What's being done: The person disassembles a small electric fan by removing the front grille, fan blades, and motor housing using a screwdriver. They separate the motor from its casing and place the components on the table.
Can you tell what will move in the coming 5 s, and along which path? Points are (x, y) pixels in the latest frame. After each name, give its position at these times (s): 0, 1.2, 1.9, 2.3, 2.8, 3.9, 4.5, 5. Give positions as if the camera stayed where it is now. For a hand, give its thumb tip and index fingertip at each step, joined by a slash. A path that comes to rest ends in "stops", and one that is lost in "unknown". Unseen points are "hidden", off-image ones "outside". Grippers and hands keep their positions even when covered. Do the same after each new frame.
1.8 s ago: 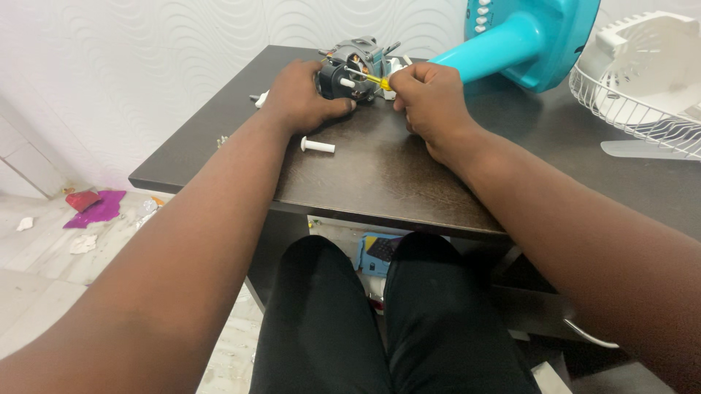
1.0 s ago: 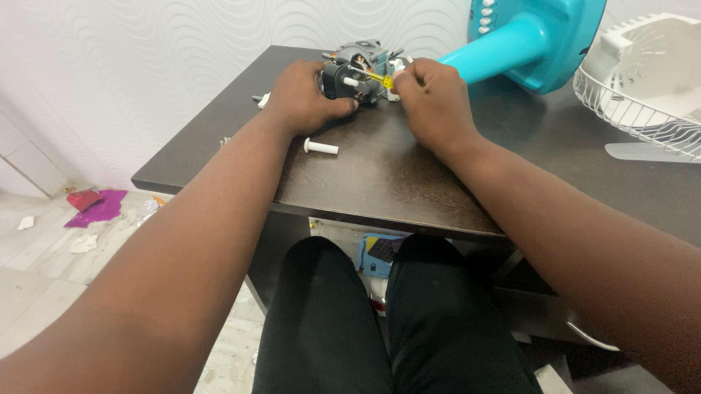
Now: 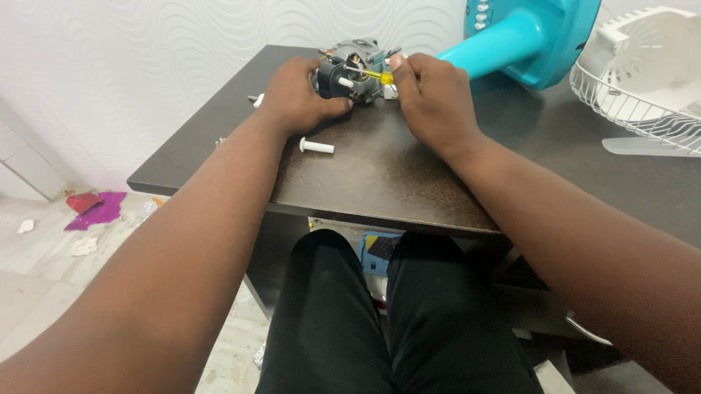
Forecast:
left hand: (347, 108)/(319, 68) (345, 107)/(321, 68) (344, 108)/(319, 68) (345, 108)/(321, 68) (345, 107)/(321, 68) (346, 106)/(323, 69) (345, 107)/(322, 68) (358, 97)/(334, 82)
right hand: (393, 66)/(401, 79) (381, 73)/(393, 74) (383, 91)/(381, 73) (377, 83)/(379, 69) (370, 90)/(380, 68) (375, 86)/(388, 49) (374, 85)/(390, 50) (374, 83)/(388, 58)

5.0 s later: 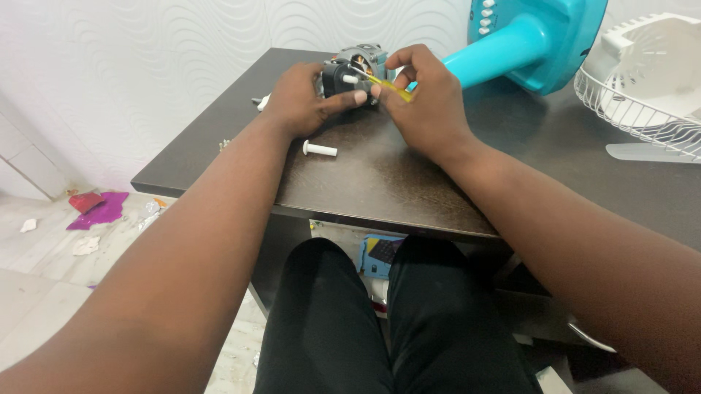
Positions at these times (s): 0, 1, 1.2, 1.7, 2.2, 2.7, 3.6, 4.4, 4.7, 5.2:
yellow screwdriver: (384, 84) (374, 98) (373, 98) (375, 96) (385, 73) (383, 74) (381, 74) (393, 60) (369, 27) (367, 36)
black gearbox cover: (345, 79) (339, 73) (340, 73) (341, 73) (341, 74) (338, 69) (332, 70) stops
white plastic gear shaft: (349, 79) (343, 64) (342, 60) (344, 62) (344, 64) (341, 65) (334, 70) stops
left hand: (361, 101)/(338, 86) (338, 54)/(321, 77) (337, 52)/(322, 76) (337, 52)/(321, 77) (340, 57)/(325, 64) (352, 89)/(321, 52) (348, 90)/(319, 51) (340, 81)/(322, 55) (329, 73)/(322, 65) (336, 75)/(324, 66)
right hand: (378, 88)/(392, 63) (382, 90)/(383, 98) (379, 92)/(378, 97) (372, 98)/(372, 91) (390, 78)/(392, 71) (388, 77)/(387, 72) (380, 82)/(392, 72) (380, 63)/(387, 58) (365, 21)/(374, 32) (370, 21)/(369, 21)

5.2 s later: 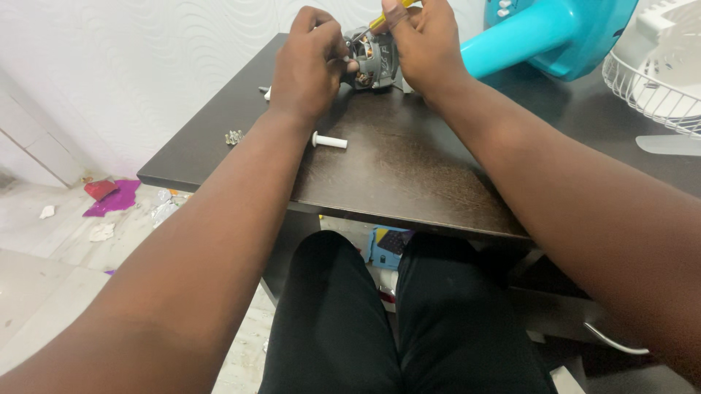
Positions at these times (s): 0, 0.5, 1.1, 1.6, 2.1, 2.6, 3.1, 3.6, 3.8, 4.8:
yellow screwdriver: (383, 19) (402, 12) (409, 12) (405, 29) (412, 15) (409, 13) (410, 14) (406, 13) (403, 14) (399, 33)
white plastic gear shaft: (345, 58) (346, 60) (347, 59) (353, 57) (356, 70) (356, 73) (355, 72) (355, 72) (356, 72) (352, 60)
left hand: (349, 61)/(337, 52) (351, 66)/(327, 37) (356, 70)/(335, 42) (358, 70)/(333, 46) (351, 75)/(335, 41) (348, 72)/(338, 42) (348, 72)/(339, 40) (350, 76)/(344, 41) (349, 76)/(347, 43) (356, 71)/(332, 43)
right hand: (388, 1)/(386, 2) (392, 11)/(402, 2) (393, 13)/(405, 8) (391, 28)/(395, 28) (397, 10)/(407, 10) (396, 9)/(406, 4) (399, 8)/(406, 7) (389, 12)/(402, 10) (389, 15)/(401, 12) (384, 32)/(389, 30)

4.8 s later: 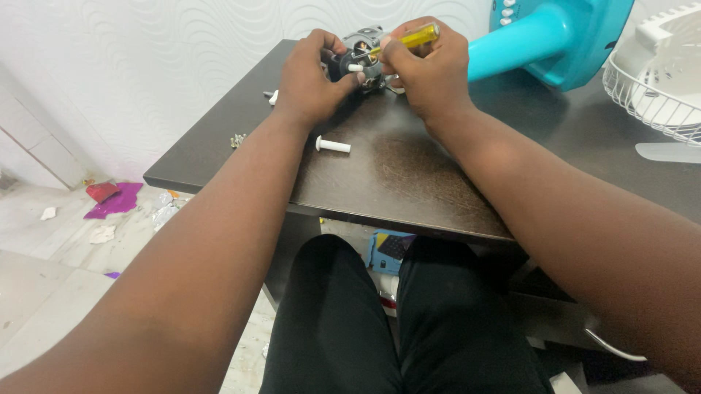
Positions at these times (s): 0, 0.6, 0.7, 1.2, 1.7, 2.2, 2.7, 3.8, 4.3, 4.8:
yellow screwdriver: (401, 43) (401, 48) (399, 54) (393, 61) (397, 56) (400, 56) (395, 58) (400, 53) stops
right hand: (387, 42)/(391, 40) (381, 43)/(395, 56) (379, 46)/(395, 60) (373, 66)/(374, 57) (376, 57)/(388, 57) (382, 38)/(392, 67) (372, 61)/(373, 58) (379, 47)/(396, 70) (378, 57)/(391, 55) (384, 44)/(382, 49)

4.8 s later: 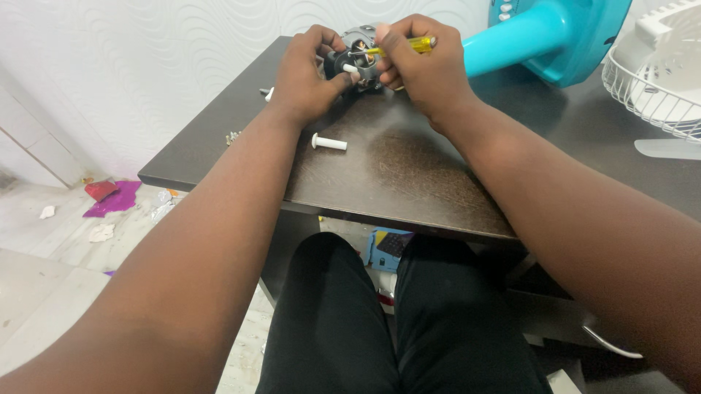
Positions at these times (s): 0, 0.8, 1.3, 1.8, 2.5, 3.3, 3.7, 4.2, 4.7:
yellow screwdriver: (398, 47) (394, 57) (390, 48) (390, 53) (388, 52) (382, 51) (389, 53) (390, 53) (377, 54)
left hand: (353, 77)/(336, 48) (353, 77)/(335, 47) (350, 69)/(339, 43) (345, 62)/(337, 61) (348, 60)/(341, 55) (349, 62)/(336, 46) (345, 53)/(343, 48) (347, 58)/(343, 48) (350, 57)/(344, 51)
right hand: (381, 38)/(379, 44) (372, 69)/(365, 57) (374, 39)/(360, 36) (371, 51)/(385, 59) (364, 49)/(368, 50) (367, 57)/(372, 42) (371, 46)/(393, 64) (377, 45)/(393, 59) (381, 39)/(393, 37)

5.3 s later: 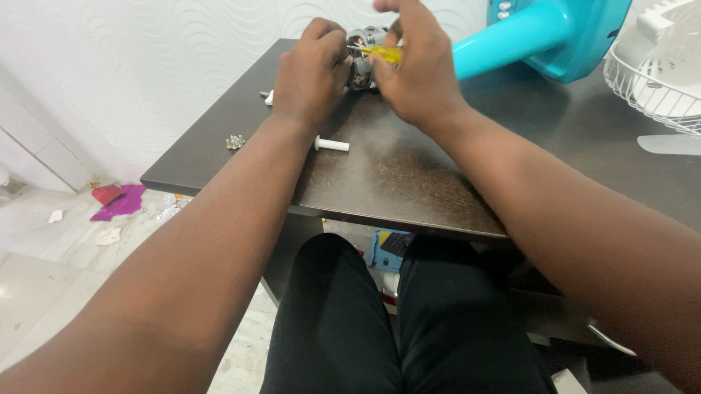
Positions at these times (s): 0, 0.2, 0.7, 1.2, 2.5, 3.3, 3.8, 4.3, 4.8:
yellow screwdriver: (383, 53) (387, 57) (389, 60) (392, 58) (396, 49) (404, 44) (405, 42) (419, 33) (422, 35)
black gearbox cover: hidden hidden hidden hidden hidden (365, 60) (369, 64) (382, 66) (388, 67)
white plastic gear shaft: hidden hidden hidden hidden hidden (368, 63) (370, 64) (351, 43) (356, 52)
left hand: (348, 59)/(341, 53) (346, 60)/(342, 52) (347, 61)/(345, 49) (349, 62)/(343, 50) (366, 67)/(354, 65) (377, 79)/(353, 38) (385, 81)/(360, 31) (341, 60)/(340, 17) (344, 59)/(350, 45)
right hand: (373, 53)/(381, 8) (371, 51)/(386, 18) (365, 44)/(382, 20) (371, 44)/(385, 22) (374, 61)/(384, 70) (381, 52)/(376, 59) (385, 48)/(379, 59) (400, 41)/(396, 54) (403, 42)/(401, 58)

